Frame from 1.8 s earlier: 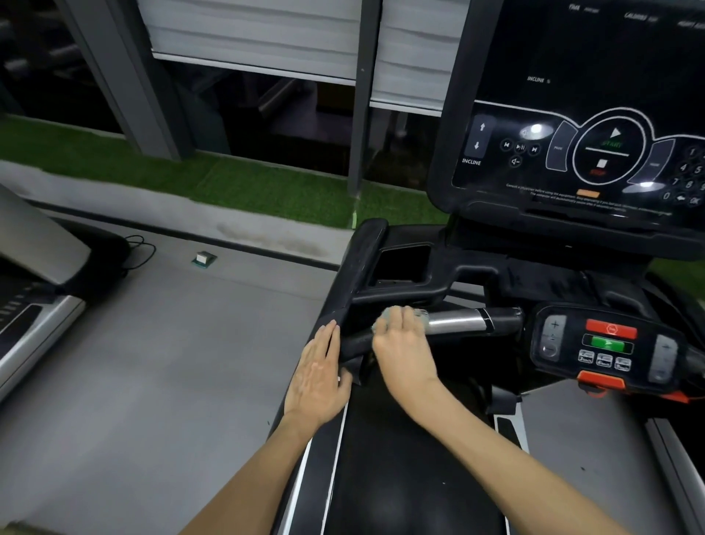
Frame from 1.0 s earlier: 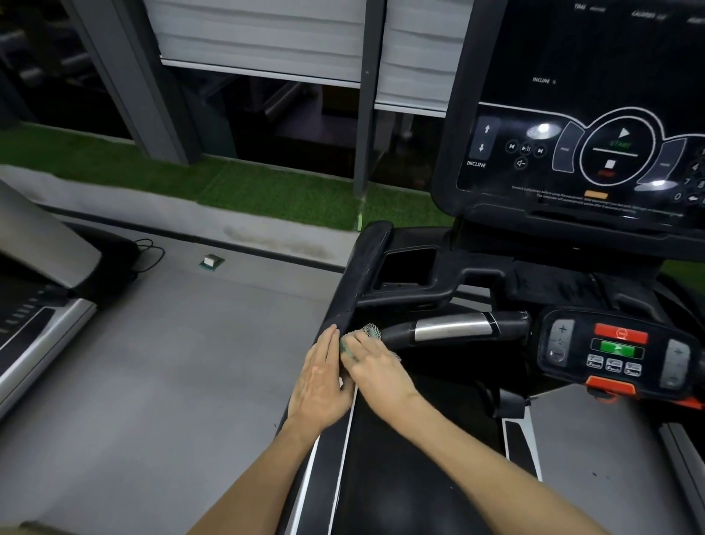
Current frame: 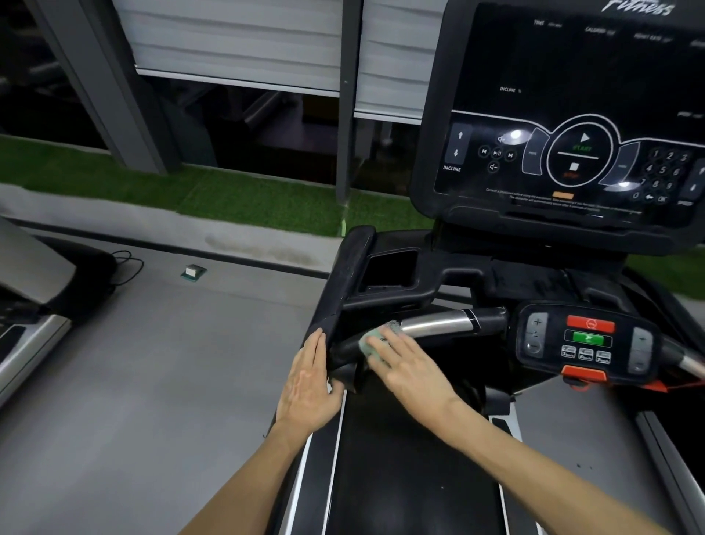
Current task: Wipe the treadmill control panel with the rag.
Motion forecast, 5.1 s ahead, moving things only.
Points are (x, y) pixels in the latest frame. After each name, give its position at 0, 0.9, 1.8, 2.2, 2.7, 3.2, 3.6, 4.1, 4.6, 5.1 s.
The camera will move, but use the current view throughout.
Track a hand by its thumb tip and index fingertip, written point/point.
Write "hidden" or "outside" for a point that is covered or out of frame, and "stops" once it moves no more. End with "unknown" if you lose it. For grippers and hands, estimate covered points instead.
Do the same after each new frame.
green rag with checkered trim: (374, 336) (471, 307) (476, 300) (472, 310) (476, 313) (475, 316) (493, 312) (515, 276) (511, 302) (514, 326)
left hand: (337, 376)/(320, 328) (339, 375)/(322, 330) (340, 376)/(322, 331) (338, 376)/(320, 332) (340, 371)/(321, 330) (339, 372)/(321, 330) (373, 333)/(370, 307) (505, 285)/(488, 243) (514, 303)/(496, 290) (520, 316)/(507, 291)
right hand: (395, 377)/(375, 349) (506, 353)/(486, 312) (506, 356)/(482, 319) (505, 362)/(483, 328) (510, 382)/(492, 339) (510, 382)/(486, 334) (506, 313)/(491, 289) (542, 263)/(504, 258) (539, 286)/(504, 279) (537, 304)/(528, 286)

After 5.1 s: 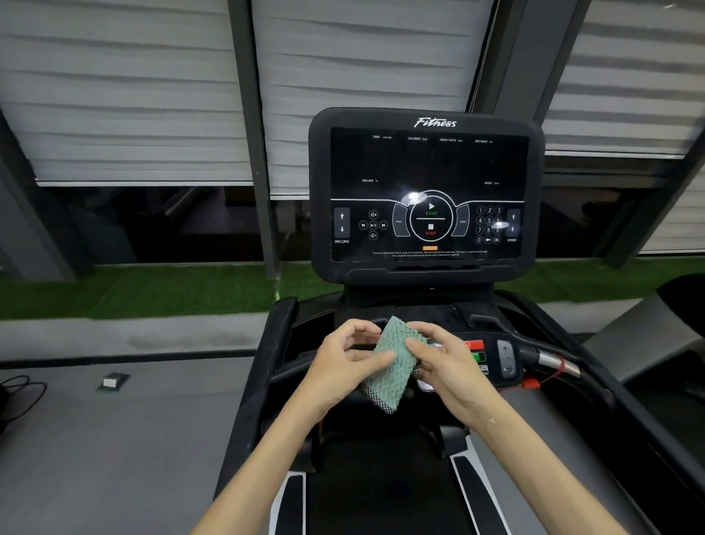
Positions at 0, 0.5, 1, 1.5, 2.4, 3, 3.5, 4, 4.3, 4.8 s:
green rag with checkered trim: (393, 362) (404, 350) (424, 349) (427, 332) (436, 341) (379, 356) (378, 337) (388, 339) (395, 339) (299, 360)
left hand: (394, 353)/(383, 335) (409, 368)/(400, 327) (426, 343)/(420, 338) (438, 346)/(428, 311) (443, 359)/(440, 329) (367, 366)/(365, 345) (349, 329)/(365, 332) (355, 305)/(357, 296) (394, 352)/(385, 325) (283, 366)/(290, 349)
right hand: (405, 341)/(399, 328) (407, 363)/(408, 322) (428, 347)/(418, 338) (436, 347)/(433, 310) (434, 360)/(431, 323) (375, 357)/(370, 349) (393, 364)/(388, 334) (404, 336)/(405, 299) (402, 348)/(401, 300) (388, 336)/(386, 327)

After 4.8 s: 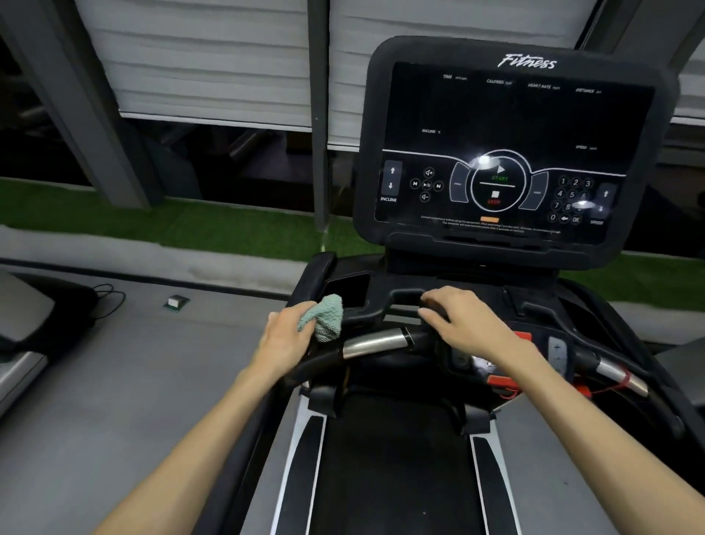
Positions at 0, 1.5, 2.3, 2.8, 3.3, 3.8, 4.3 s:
green rag with checkered trim: (325, 317) (290, 388) (307, 366) (351, 350) (326, 359) (344, 358) (354, 360)
left hand: (308, 319)/(318, 304) (268, 431)/(279, 385) (300, 383)/(306, 336) (357, 363)/(358, 327) (316, 371)/(325, 342) (316, 366)/(329, 330) (336, 367)/(341, 323)
right hand: (422, 310)/(422, 299) (380, 328)/(395, 334) stops

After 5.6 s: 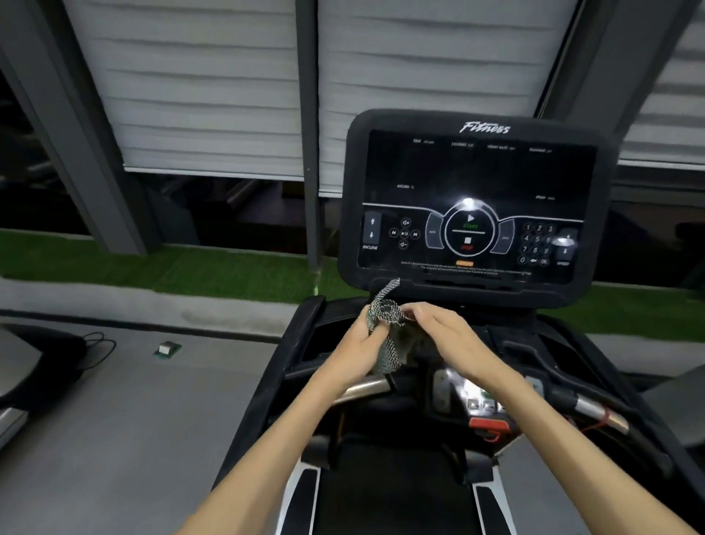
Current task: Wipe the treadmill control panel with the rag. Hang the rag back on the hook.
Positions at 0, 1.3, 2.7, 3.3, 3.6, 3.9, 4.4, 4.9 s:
green rag with checkered trim: (390, 334) (423, 332) hidden hidden hidden hidden hidden hidden
left hand: (390, 316)/(399, 305) (429, 246)/(435, 270) unknown
right hand: (410, 307)/(390, 313) (458, 292)/(437, 285) unknown

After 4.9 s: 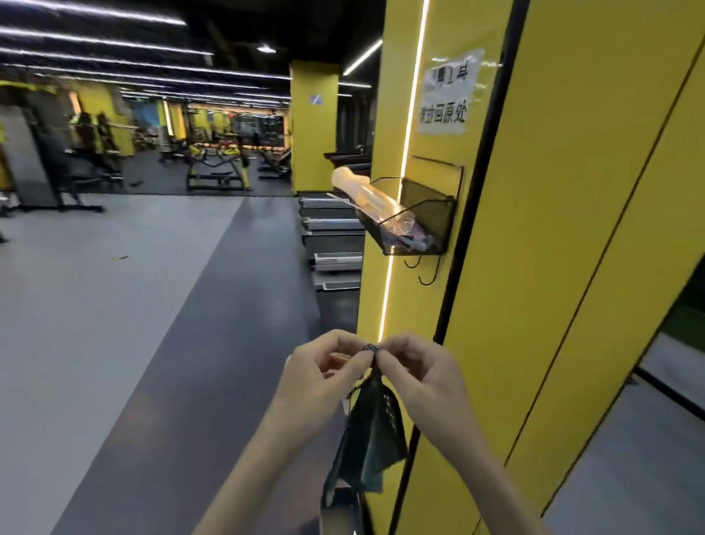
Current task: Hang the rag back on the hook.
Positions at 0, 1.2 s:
green rag with checkered trim: (371, 430) (387, 315)
left hand: (371, 356)/(375, 355) (409, 277)/(411, 279)
right hand: (375, 352)/(367, 356) (412, 278)/(404, 278)

